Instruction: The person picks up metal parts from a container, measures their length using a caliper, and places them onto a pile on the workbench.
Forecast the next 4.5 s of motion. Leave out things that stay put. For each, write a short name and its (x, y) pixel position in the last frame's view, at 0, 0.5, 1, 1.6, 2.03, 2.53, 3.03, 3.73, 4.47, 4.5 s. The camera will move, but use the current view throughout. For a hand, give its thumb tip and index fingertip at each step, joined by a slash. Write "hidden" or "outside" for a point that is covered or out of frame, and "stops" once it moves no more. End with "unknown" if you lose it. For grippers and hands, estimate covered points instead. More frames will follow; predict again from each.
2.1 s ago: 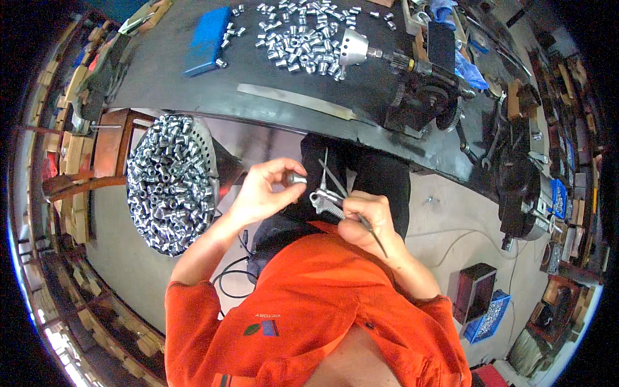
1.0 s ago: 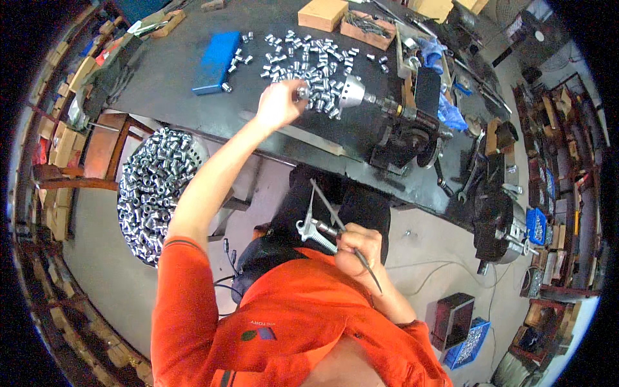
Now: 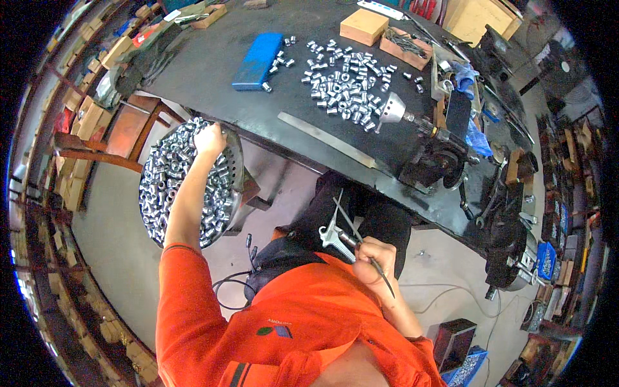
thin metal hand file: (365, 245) (356, 245) (353, 236) (358, 236) (362, 241) (361, 254) (366, 231) (387, 237) stops
cylindrical metal plug gauge: (355, 246) (345, 245) (338, 230) (346, 231) (346, 231) (347, 252) (352, 227) (381, 237) stops
small silver metal fitting: hidden (250, 155) (316, 218) (328, 220) (325, 214) (314, 196) (333, 181) hidden hidden hidden
left hand: (225, 136)/(216, 132) (255, 166)/(251, 151) (313, 226)/(320, 216) (330, 220)/(336, 218) (327, 224)/(334, 214) (311, 202)/(317, 189) (328, 186)/(337, 173) (238, 100)/(242, 92) (219, 139)/(220, 134) (219, 139)/(220, 134)
right hand: (359, 258)/(368, 263) (350, 260)/(362, 261) (342, 254)/(352, 250) (345, 253)/(354, 249) (349, 251)/(361, 249) (348, 278)/(369, 271) (353, 246)/(366, 244) (381, 244)/(392, 253) (382, 249)/(392, 253) (383, 249)/(393, 253)

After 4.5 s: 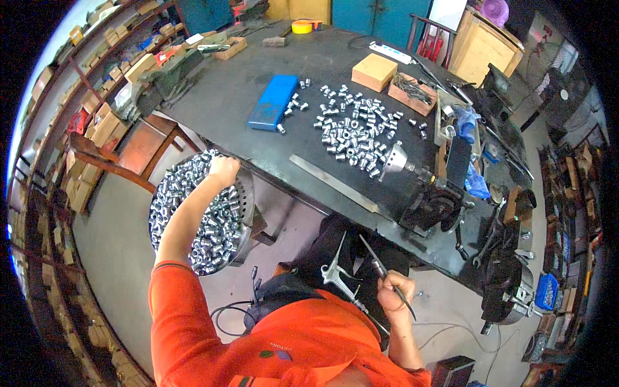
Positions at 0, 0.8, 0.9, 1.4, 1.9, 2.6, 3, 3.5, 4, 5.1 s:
thin metal hand file: (388, 276) (353, 279) (353, 282) (347, 279) (348, 280) (358, 296) (351, 295) (338, 286) (372, 279) (356, 282)
cylindrical metal plug gauge: (381, 275) (342, 278) (340, 277) (333, 275) (338, 275) (346, 298) (337, 296) (322, 272) (364, 278) (348, 282)
small silver metal fitting: hidden (293, 242) (308, 256) (315, 265) (323, 263) (304, 242) (304, 246) (322, 253) (354, 127) hidden
left hand: (232, 173)/(233, 168) (291, 228)/(298, 234) (305, 244)/(312, 255) (317, 256)/(319, 264) (323, 267)/(328, 261) (306, 248)/(310, 237) (303, 250)/(308, 240) (319, 257)/(325, 245) (359, 141)/(356, 130) (223, 173)/(223, 167)
right hand: (381, 287)/(390, 291) (343, 296)/(358, 292) (340, 298)/(355, 293) (336, 298)/(347, 293) (336, 295)/(345, 291) (348, 317)/(366, 313) (341, 315)/(360, 310) (327, 292)/(341, 288) (368, 286)/(378, 295) (346, 296)/(362, 298)

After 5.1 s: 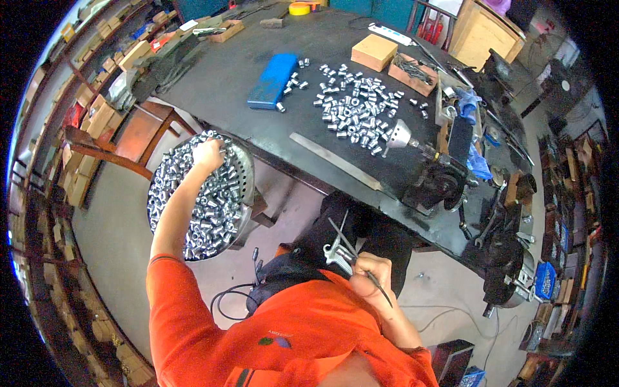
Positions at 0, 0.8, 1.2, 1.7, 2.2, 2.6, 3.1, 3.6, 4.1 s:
thin metal hand file: (360, 260) (357, 262) (350, 251) (366, 255) (357, 268) (366, 248) (380, 255) (370, 256) (362, 257)
cylindrical metal plug gauge: (352, 260) (343, 256) (337, 248) (354, 249) (340, 264) (355, 248) (374, 255) (362, 256) (351, 254)
small silver metal fitting: hidden (307, 223) (319, 237) (315, 218) (312, 223) (331, 196) hidden hidden hidden
left hand: (221, 154)/(221, 148) (304, 206)/(312, 221) (324, 228)/(324, 232) (318, 227)/(323, 219) (312, 228)/(318, 216) (332, 201)/(336, 190) (312, 110)/(313, 102) (235, 155)/(226, 152) (279, 195)/(282, 186)
right hand: (351, 275)/(366, 277) (344, 276)/(360, 272) (337, 270)/(349, 265) (351, 272)/(367, 269) (343, 283)/(361, 278) (356, 263)/(368, 264) (374, 264)/(382, 269) (365, 267)/(373, 270) (352, 272)/(368, 272)

